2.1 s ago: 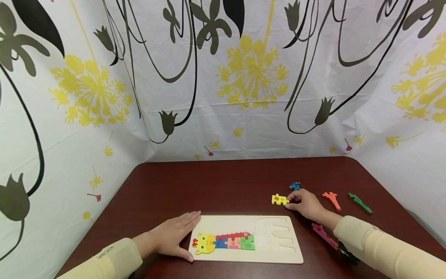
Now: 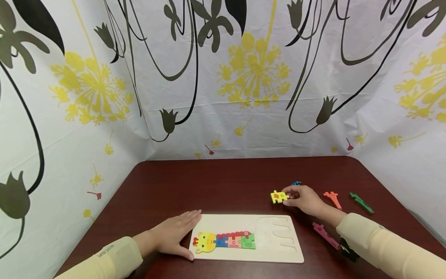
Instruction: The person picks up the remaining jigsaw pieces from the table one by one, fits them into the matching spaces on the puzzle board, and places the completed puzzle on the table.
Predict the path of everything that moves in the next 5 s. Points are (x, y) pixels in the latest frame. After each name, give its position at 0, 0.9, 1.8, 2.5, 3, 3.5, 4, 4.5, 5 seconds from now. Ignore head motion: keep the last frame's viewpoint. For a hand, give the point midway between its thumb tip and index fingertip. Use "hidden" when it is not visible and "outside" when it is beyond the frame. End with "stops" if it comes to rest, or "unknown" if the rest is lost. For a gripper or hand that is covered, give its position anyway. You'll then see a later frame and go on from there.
yellow jigsaw piece with orange diamond: (279, 197) (270, 206) (262, 223) (260, 236) stops
right hand: (286, 197) (277, 204) (268, 221) (263, 232) stops

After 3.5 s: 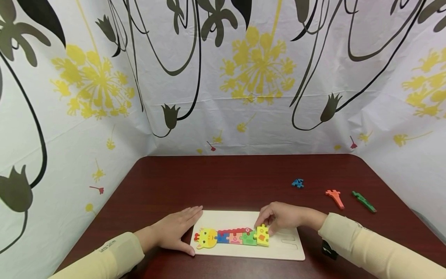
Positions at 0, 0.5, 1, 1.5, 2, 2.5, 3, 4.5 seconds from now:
right hand: (265, 232) (264, 232) (263, 232) (264, 232) (264, 231) (268, 219) (277, 204) (303, 179)

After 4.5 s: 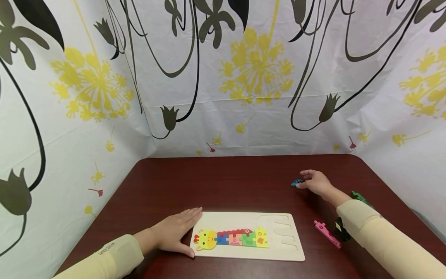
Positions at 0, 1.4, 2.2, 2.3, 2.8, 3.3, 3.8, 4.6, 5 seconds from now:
small blue jigsaw piece: (297, 183) (298, 184) (298, 184) (298, 184) (298, 183) (294, 182) (290, 180) (277, 186) (273, 191)
right hand: (302, 179) (303, 185) (303, 185) (303, 185) (302, 184) (298, 183) (294, 180) (282, 186) (278, 192)

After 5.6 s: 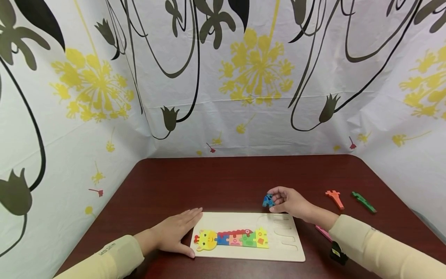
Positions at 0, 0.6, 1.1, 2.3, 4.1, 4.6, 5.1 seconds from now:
small blue jigsaw piece: (268, 201) (265, 210) (264, 215) (262, 221) stops
right hand: (272, 202) (269, 211) (267, 217) (265, 223) (266, 225) (266, 223) (267, 212)

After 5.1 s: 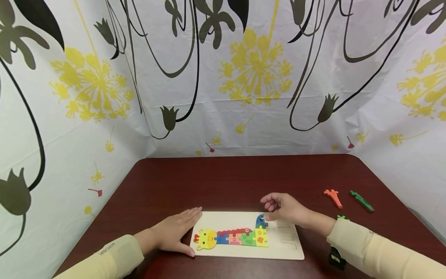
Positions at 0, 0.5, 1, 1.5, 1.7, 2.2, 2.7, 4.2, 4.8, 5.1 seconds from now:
right hand: (267, 211) (277, 200) (299, 196) (323, 201) (331, 207) (339, 223) (338, 232) (336, 242) (337, 239) (336, 237)

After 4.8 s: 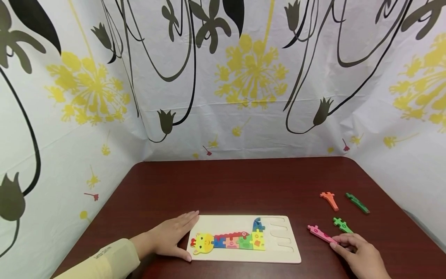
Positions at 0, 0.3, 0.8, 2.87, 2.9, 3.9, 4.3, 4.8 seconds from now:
long pink jigsaw leg piece: (323, 236) (322, 234) (317, 226) (279, 240) (279, 240) (278, 245) stops
right hand: (334, 241) (334, 239) (329, 230) (290, 244) (290, 245) (289, 248) stops

